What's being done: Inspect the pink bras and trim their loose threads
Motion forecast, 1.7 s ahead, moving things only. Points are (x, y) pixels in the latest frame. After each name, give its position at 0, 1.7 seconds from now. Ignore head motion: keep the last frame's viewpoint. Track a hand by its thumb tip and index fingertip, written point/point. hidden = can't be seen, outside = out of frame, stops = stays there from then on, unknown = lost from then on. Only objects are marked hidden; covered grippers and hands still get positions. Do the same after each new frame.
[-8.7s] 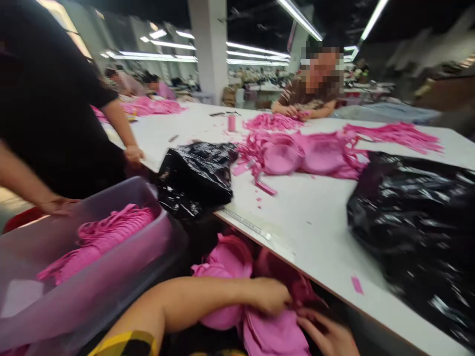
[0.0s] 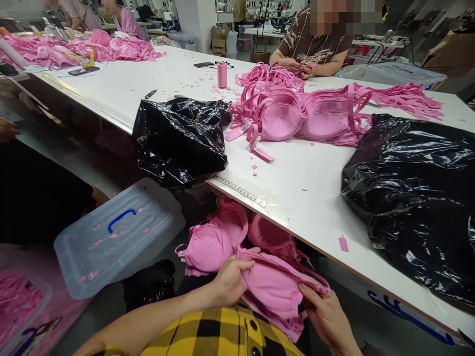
left hand: (259, 265)/(256, 255) (253, 283)/(257, 266)
right hand: (297, 281)/(291, 282) (282, 287)/(284, 294)

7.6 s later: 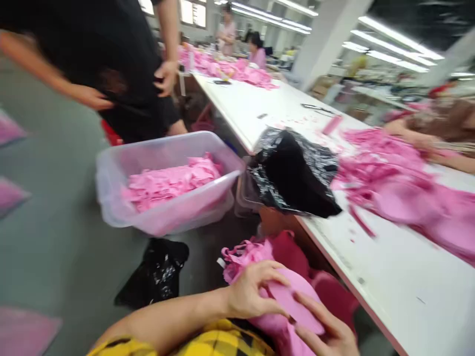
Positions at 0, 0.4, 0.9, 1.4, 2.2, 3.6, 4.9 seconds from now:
oval pink bra pad: (293, 300) (297, 295) (300, 290) (304, 296) (315, 320) (327, 309) (309, 297)
left hand: (299, 322)/(298, 286) (295, 312)/(293, 290) (300, 286)/(293, 288) (308, 288)/(296, 290) (319, 313)/(313, 318) (332, 307)/(322, 303) (318, 301)/(311, 297)

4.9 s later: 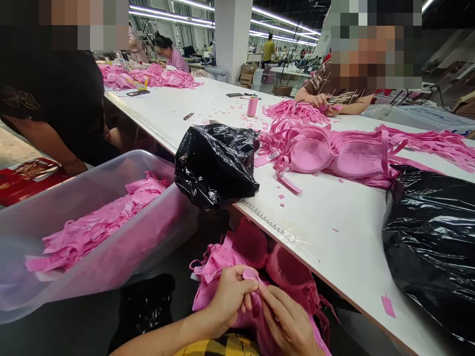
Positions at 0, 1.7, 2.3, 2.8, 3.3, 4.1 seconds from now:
pink bra: (251, 316) (251, 316) (251, 316) (251, 302) stops
oval pink bra pad: (253, 283) (255, 310) (256, 293) hidden hidden hidden
left hand: (260, 282)/(258, 281) (252, 305)/(263, 323) (260, 296)/(270, 307) (236, 239)/(239, 241) (226, 233)/(232, 237) (232, 234)/(240, 238)
right hand: (269, 304)/(260, 291) (255, 315)/(256, 319) (256, 297)/(257, 303) (249, 248)/(244, 247) (235, 226)/(237, 225) (241, 237)/(239, 239)

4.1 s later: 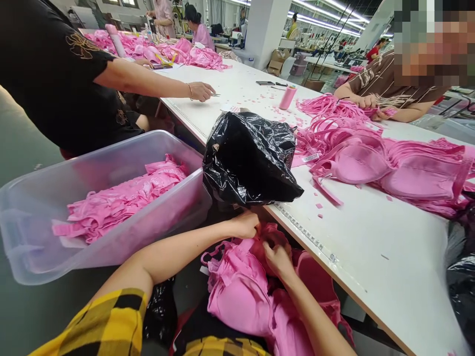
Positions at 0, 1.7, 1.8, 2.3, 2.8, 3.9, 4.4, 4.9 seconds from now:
left hand: (253, 233)/(261, 239) (261, 238)/(263, 239) (262, 240)/(262, 239) (256, 239)/(256, 238) (247, 240)/(255, 247) (251, 243)/(257, 245) (254, 238)/(262, 235) (253, 238)/(271, 233)
right hand: (264, 239)/(259, 240) (264, 235)/(265, 233) (263, 234)/(264, 235) (255, 234)/(257, 236) (254, 237)/(256, 236) (257, 242)/(258, 244) unknown

